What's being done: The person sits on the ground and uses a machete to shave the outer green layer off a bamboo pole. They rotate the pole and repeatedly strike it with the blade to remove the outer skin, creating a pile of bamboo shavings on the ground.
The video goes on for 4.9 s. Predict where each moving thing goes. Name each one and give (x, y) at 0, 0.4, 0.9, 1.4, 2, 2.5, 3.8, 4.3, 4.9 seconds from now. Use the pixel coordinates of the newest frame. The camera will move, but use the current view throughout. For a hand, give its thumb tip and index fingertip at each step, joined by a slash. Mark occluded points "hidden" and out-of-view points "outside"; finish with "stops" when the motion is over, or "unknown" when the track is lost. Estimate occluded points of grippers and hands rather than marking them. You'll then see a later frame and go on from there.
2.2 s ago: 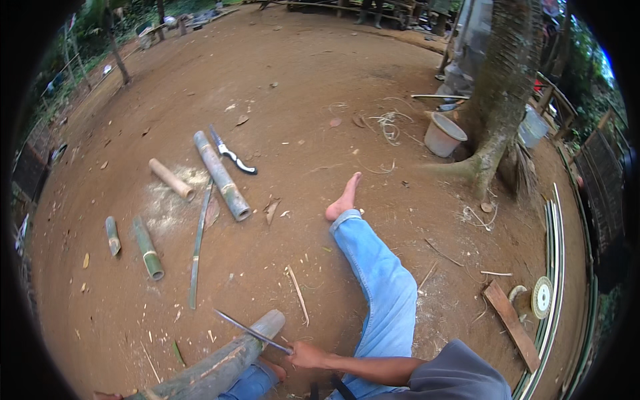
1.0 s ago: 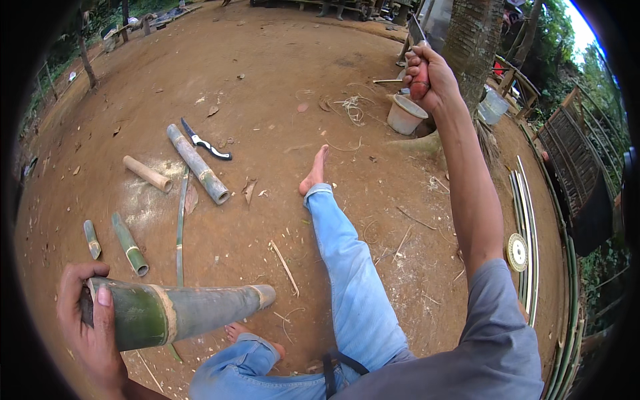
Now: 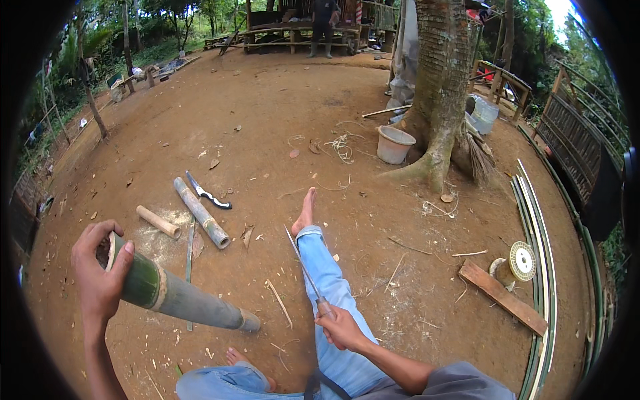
large green bamboo pole: (180, 298) (184, 280) (199, 314) (218, 329) (220, 331) (219, 331) (216, 326) (234, 322) (245, 311)
machete with wooden handle: (309, 277) (280, 282) (214, 329) (228, 326) (217, 384) (214, 380) (220, 329) (315, 293) (315, 305)
left hand: (126, 252)/(113, 239) (124, 275)/(119, 274) (151, 345)/(154, 335) (181, 383)/(182, 370) (179, 384)/(179, 371) (176, 382)/(176, 370) (172, 376)/(170, 366) (235, 362)/(201, 345) (227, 348)/(204, 334)
right hand: (317, 318)/(318, 320) (301, 330)/(306, 329) (262, 368)/(261, 351) (274, 366)/(275, 355) (273, 378)/(269, 366) (271, 380)/(268, 369) (264, 366)/(263, 355) (312, 322)/(321, 324) (315, 332)/(322, 334)

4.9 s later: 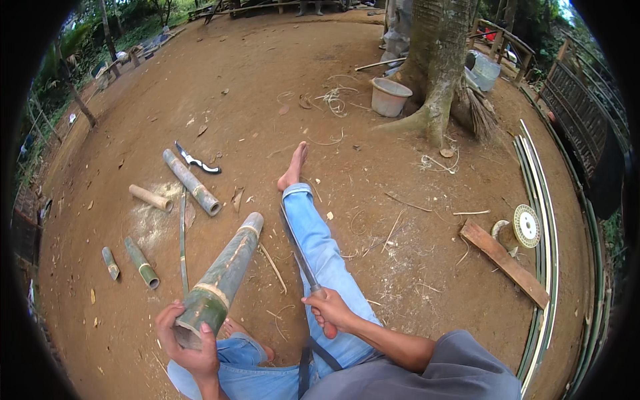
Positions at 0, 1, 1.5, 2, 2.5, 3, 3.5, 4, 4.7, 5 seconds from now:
large green bamboo pole: (222, 278) (219, 269) (237, 282) (208, 277) (206, 278) (200, 287) (198, 285) (205, 285) stops
machete with wooden handle: (305, 268) (291, 265) (290, 263) (347, 142) (246, 292) (223, 284) (217, 280) (223, 283) (210, 292) (211, 289)
left hand: (205, 320)/(181, 305) (201, 305)/(183, 293) (241, 336)/(206, 315) (195, 323)/(188, 320) (177, 335)/(172, 328) (176, 338)/(169, 324) (170, 332)/(158, 319) (192, 336)/(157, 315) (198, 334)/(155, 315) (199, 335)/(157, 320)
right hand: (305, 297)/(313, 300) (299, 306)/(309, 310) (300, 302)/(311, 307) (317, 229)/(322, 231) (283, 330)/(288, 319) (259, 329)/(268, 322) (250, 334)/(258, 327) (255, 331)/(263, 326) (257, 334)/(262, 325) (252, 340)/(255, 330)

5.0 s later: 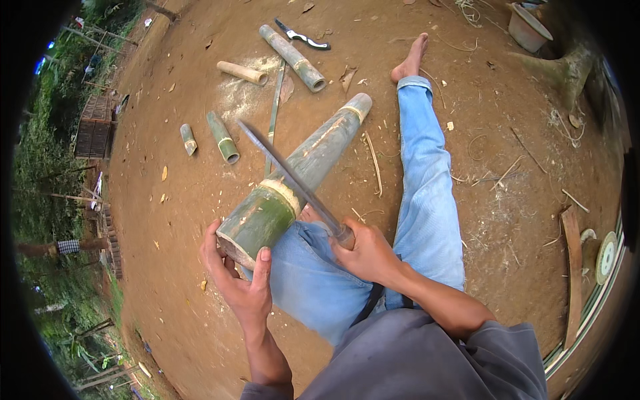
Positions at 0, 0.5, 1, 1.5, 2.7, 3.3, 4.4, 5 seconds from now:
large green bamboo pole: (295, 178) (297, 180) (300, 182) (307, 188) (314, 185) stops
machete with wooden handle: (297, 183) (291, 199) (298, 204) (296, 217) (294, 216) (297, 214) (314, 199) (279, 242)
left hand: (269, 248)/(218, 223) (269, 247)/(216, 223) (276, 252)/(223, 223) (284, 267)/(239, 233) (272, 274)/(268, 256) (266, 275)/(277, 264) (267, 280)/(279, 269) (269, 277)/(270, 259)
right hand: (332, 254)/(338, 242) (333, 251)/(341, 243) (350, 257)/(356, 243) (351, 257)/(359, 249) (349, 270)/(352, 259) (358, 270)/(358, 255) (350, 266)/(355, 255) (350, 272)/(353, 257)

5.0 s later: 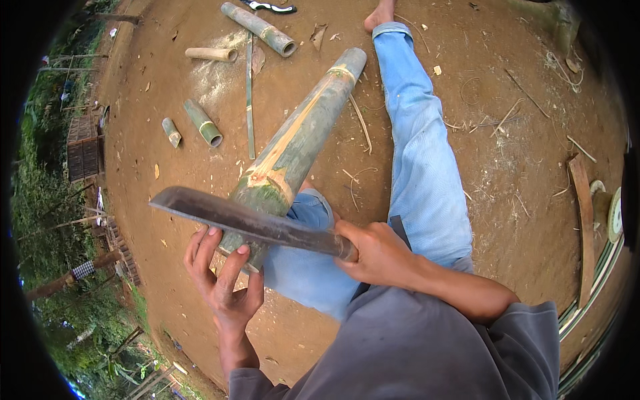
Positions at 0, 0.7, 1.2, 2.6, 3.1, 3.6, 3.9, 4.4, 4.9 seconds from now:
large green bamboo pole: (286, 160) (281, 160) (278, 155) (295, 160) (265, 145) (256, 153) (265, 149) (256, 143) (264, 147)
machete with wooden handle: (258, 225) (256, 234) (257, 224) (303, 143) (265, 181) (255, 201) (249, 214) (239, 214) (248, 221)
left hand: (251, 264)/(242, 248) (252, 257)/(222, 237) (258, 245)/(210, 220) (269, 262)/(237, 229) (247, 237)/(195, 210) (249, 251)/(200, 221) (252, 252)/(205, 223) (242, 239)/(187, 214) (252, 248)/(197, 223)
right hand: (338, 246)/(340, 230) (339, 244)/(342, 227) (342, 242)/(343, 228) (349, 196)/(353, 191) (333, 226)/(337, 215) (335, 221)/(342, 209) (339, 224)/(341, 213) (326, 226)/(331, 211) (338, 235)/(339, 221)

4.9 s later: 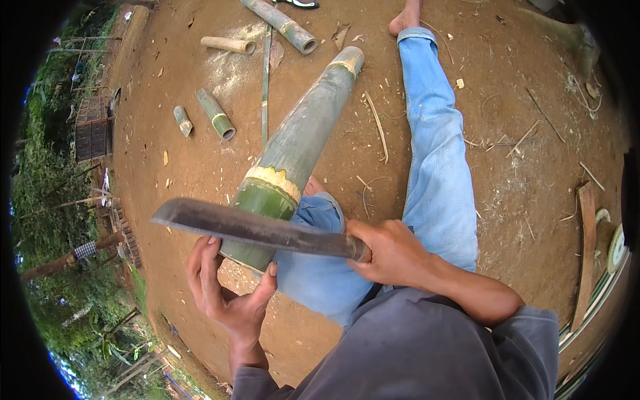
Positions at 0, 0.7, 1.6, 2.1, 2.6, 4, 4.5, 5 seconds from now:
machete with wooden handle: (264, 231) (259, 241) (286, 173) (286, 175) (286, 178) (286, 166) (271, 183) (266, 182)
left hand: (269, 261)/(214, 236) (269, 257)/(210, 233) (274, 263)/(212, 234) (270, 261)/(207, 234) (266, 259)/(201, 233) (264, 255)/(202, 235) (258, 251)/(199, 233) (252, 249)/(197, 234)
right hand: (353, 252)/(356, 237) (347, 251)/(351, 235) (342, 236)/(351, 223) (346, 241)/(350, 228) (347, 240)/(349, 225) (347, 235)/(351, 219) (337, 240)/(343, 226) (334, 235)/(338, 218)

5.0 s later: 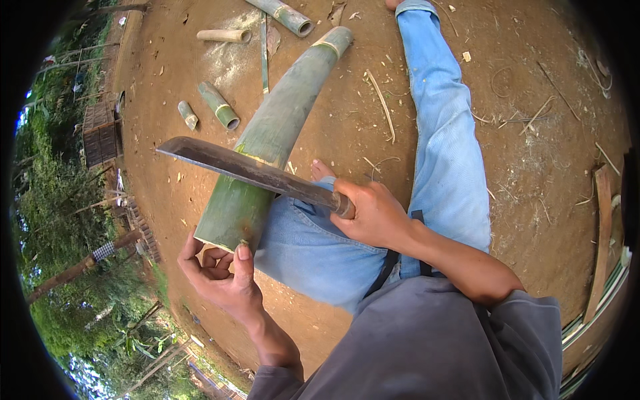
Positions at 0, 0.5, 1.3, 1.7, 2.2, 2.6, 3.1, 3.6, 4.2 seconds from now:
machete with wooden handle: (260, 174) (286, 135) (287, 152) (269, 188) (277, 164) (265, 225) (263, 237) (255, 209) (279, 149)
left hand: (246, 246)/(194, 234) (253, 245)/(199, 233) (268, 246)/(200, 226) (269, 245)/(198, 226) (270, 244)/(201, 225) (272, 241)/(203, 226) (273, 242)/(204, 227) (275, 244)/(204, 227) (281, 248)/(210, 224)
right hand: (335, 223)/(339, 205) (349, 199)/(352, 185) (344, 219)/(350, 204) (344, 220)/(348, 203) (349, 219)/(348, 200) (352, 225)/(353, 210) (349, 230)/(347, 210) (340, 215)/(341, 198) (343, 204)/(347, 189)

